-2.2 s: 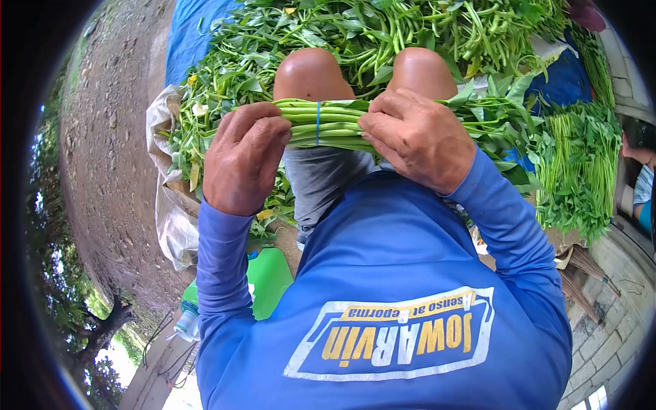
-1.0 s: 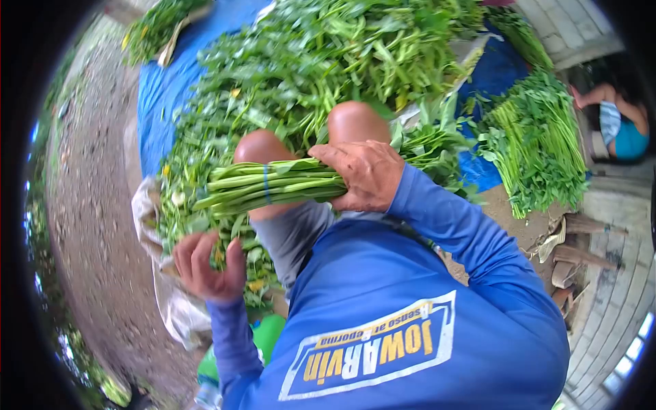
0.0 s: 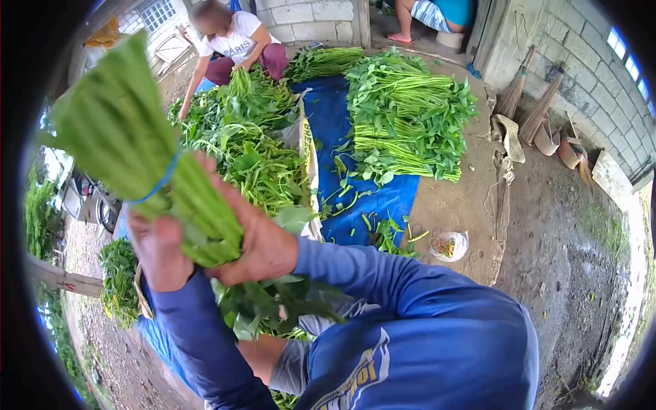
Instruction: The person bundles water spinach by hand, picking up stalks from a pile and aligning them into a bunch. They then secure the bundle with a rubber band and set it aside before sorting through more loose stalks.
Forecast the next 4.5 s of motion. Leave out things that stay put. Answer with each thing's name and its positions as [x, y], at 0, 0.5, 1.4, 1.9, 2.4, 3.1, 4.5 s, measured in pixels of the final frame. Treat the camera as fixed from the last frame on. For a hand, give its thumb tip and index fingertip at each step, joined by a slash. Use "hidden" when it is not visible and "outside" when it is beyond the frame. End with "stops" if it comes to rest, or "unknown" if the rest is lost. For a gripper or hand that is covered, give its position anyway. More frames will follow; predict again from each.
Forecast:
water spinach bundle with blue rubber band: [205, 220] [445, 20] hidden hidden hidden hidden hidden
left hand: [167, 230]/[169, 148] [226, 269]/[223, 262] [177, 312]/[178, 303] [177, 325]/[179, 323] [176, 329]/[177, 328] [178, 345]/[177, 345] [184, 359]/[183, 359]
right hand: [220, 278]/[211, 173] [419, 22]/outside [387, 0]/outside [213, 226]/[216, 221] [239, 277]/[243, 265] [244, 295]/[236, 277] [233, 299]/[234, 297]

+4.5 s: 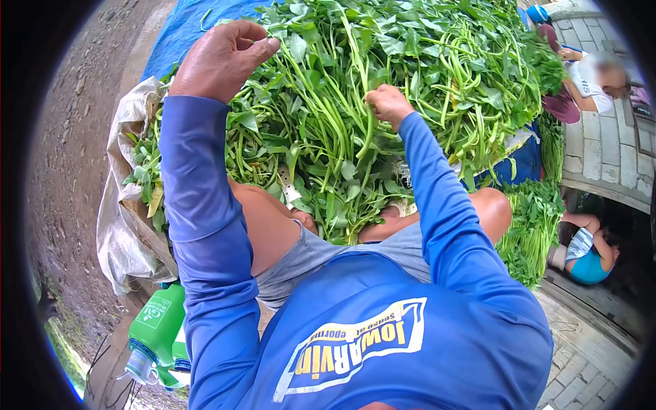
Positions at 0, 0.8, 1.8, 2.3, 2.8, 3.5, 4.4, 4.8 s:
untied bunch of water spinach stalks: [365, 87] [388, 94] [363, 118] [357, 112] [345, 114] [317, 98] [205, 99] [211, 97]
left hand: [277, 46]/[263, 39] [394, 89]/[383, 102] [363, 110]/[346, 108] [349, 109]/[342, 114] [353, 81]/[346, 91] [325, 70]/[323, 82] [212, 73]/[207, 80] [227, 89]/[221, 92]
right hand: [366, 98]/[367, 98] [396, 147]/[395, 126] [372, 171]/[377, 162] [368, 168]/[373, 160] [373, 176]/[361, 163] [366, 191]/[359, 188] [323, 107]/[326, 104] [318, 100]/[322, 97]

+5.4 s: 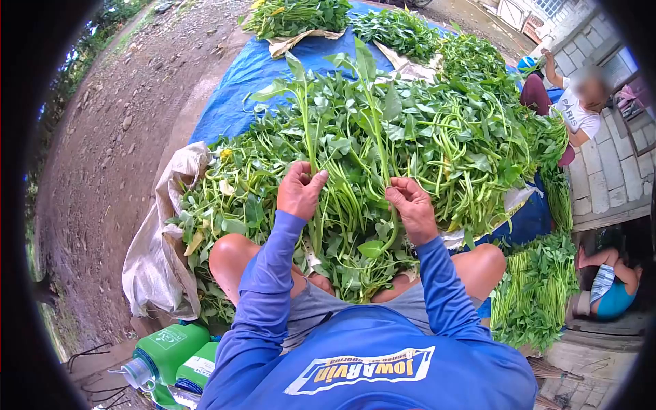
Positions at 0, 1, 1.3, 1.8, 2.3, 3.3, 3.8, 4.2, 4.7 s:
untied bunch of water spinach stalks: [312, 159] [331, 190] [324, 188] [279, 176] [261, 181] [321, 178] [315, 173] [334, 173] [321, 182]
left hand: [325, 171]/[317, 172] [338, 178]/[337, 188] [322, 167]/[326, 179] [276, 146]/[280, 162] [271, 163]/[269, 180] [340, 179]/[337, 176] [326, 168]/[320, 178] [339, 172]/[345, 179] [329, 179]/[332, 187]
right hand: [389, 189]/[387, 182] [360, 242]/[358, 246] [368, 238]/[363, 235] [339, 286]/[347, 283] [336, 188]/[340, 188] [350, 203]/[350, 196] [382, 186]/[387, 178] [348, 190]/[345, 187] [330, 199]/[327, 199]

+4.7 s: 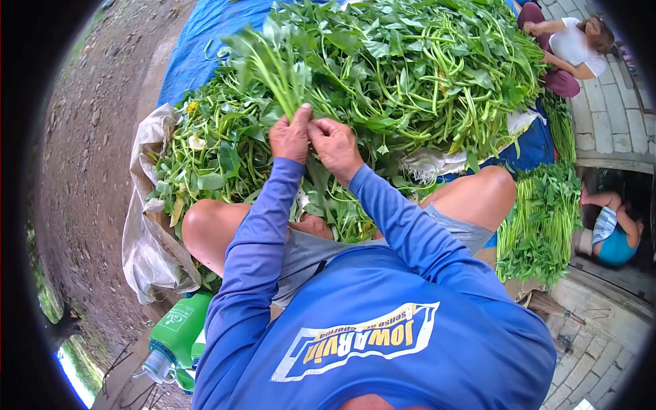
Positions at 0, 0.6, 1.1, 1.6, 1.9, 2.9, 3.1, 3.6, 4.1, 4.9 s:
untied bunch of water spinach stalks: [294, 111] [258, 96] [267, 95] [296, 102] [304, 101] [316, 103] [332, 104] [315, 118] [245, 108] [246, 99]
left hand: [303, 105]/[308, 114] [272, 79]/[276, 97] [276, 75]/[280, 91] [321, 94]/[317, 105] [330, 98]/[323, 103] [341, 106]/[333, 108] [356, 111]/[349, 112] [330, 109]/[331, 117] [257, 85]/[257, 97] [263, 82]/[265, 97]
right hand: [307, 128]/[304, 129] [346, 85]/[346, 82] [397, 10]/[394, 11] [390, 58]/[384, 56] [391, 63]/[386, 61] [399, 66]/[403, 62] [364, 72]/[364, 73] [349, 146]/[352, 152] [355, 135]/[351, 138] [359, 68]/[355, 67]

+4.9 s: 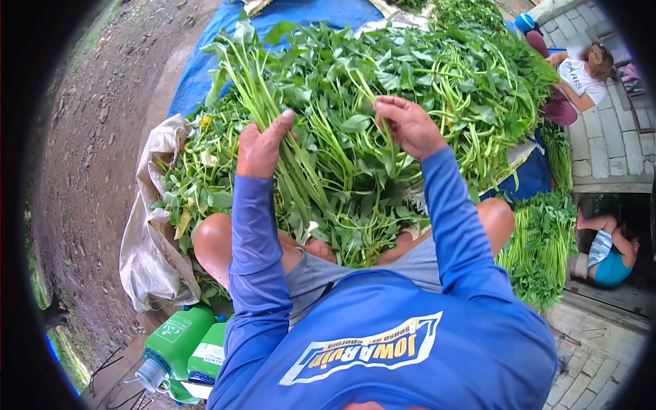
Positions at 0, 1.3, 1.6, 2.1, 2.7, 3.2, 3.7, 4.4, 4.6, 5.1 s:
untied bunch of water spinach stalks: [271, 125] [292, 133] [310, 133] [318, 129] [251, 133] [254, 130] [282, 130] [293, 121] [316, 130] [371, 156]
left hand: [289, 111]/[289, 125] [312, 129]/[317, 132] [323, 128]/[331, 134] [340, 136]/[335, 143] [270, 117]/[267, 126] [273, 117]/[271, 124] [304, 125]/[301, 130] [319, 127]/[314, 123] [336, 138]/[331, 142] [381, 190]/[373, 187]
right hand: [378, 105]/[374, 103] [338, 119]/[336, 113] [344, 112]/[344, 108] [350, 113]/[349, 107] [343, 145]/[344, 143] [341, 100]/[335, 104] [357, 102]/[360, 86] [375, 97]/[382, 83] [338, 120]/[337, 106] [380, 147]/[360, 131]

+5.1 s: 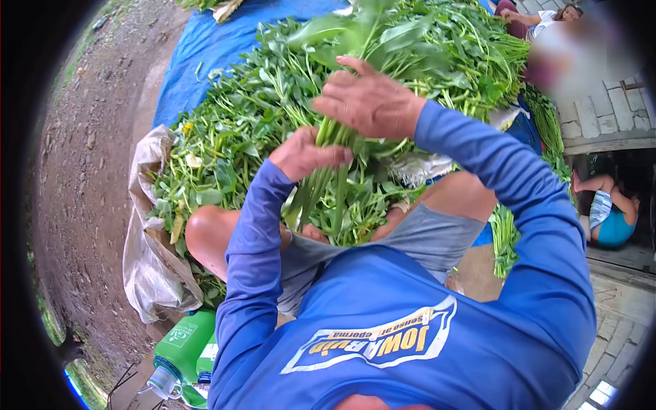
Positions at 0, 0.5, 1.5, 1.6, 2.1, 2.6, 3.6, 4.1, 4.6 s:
untied bunch of water spinach stalks: [336, 125] [311, 99] [271, 127] [268, 129] [232, 129] [255, 133] [199, 143] [205, 142] [241, 125]
left hand: [350, 155]/[344, 156] [334, 112]/[318, 110] [280, 104]/[279, 116] [277, 106]/[277, 120] [238, 99]/[240, 111] [263, 106]/[265, 117] [198, 117]/[204, 128] [210, 115]/[215, 127] [254, 111]/[254, 123]
right hand: [343, 115]/[322, 103] [321, 80]/[306, 68] [338, 180]/[335, 173] [335, 181]/[338, 182] [359, 224]/[358, 220] [322, 196]/[320, 190] [329, 140]/[327, 143] [309, 109]/[311, 105] [345, 61]/[348, 59]

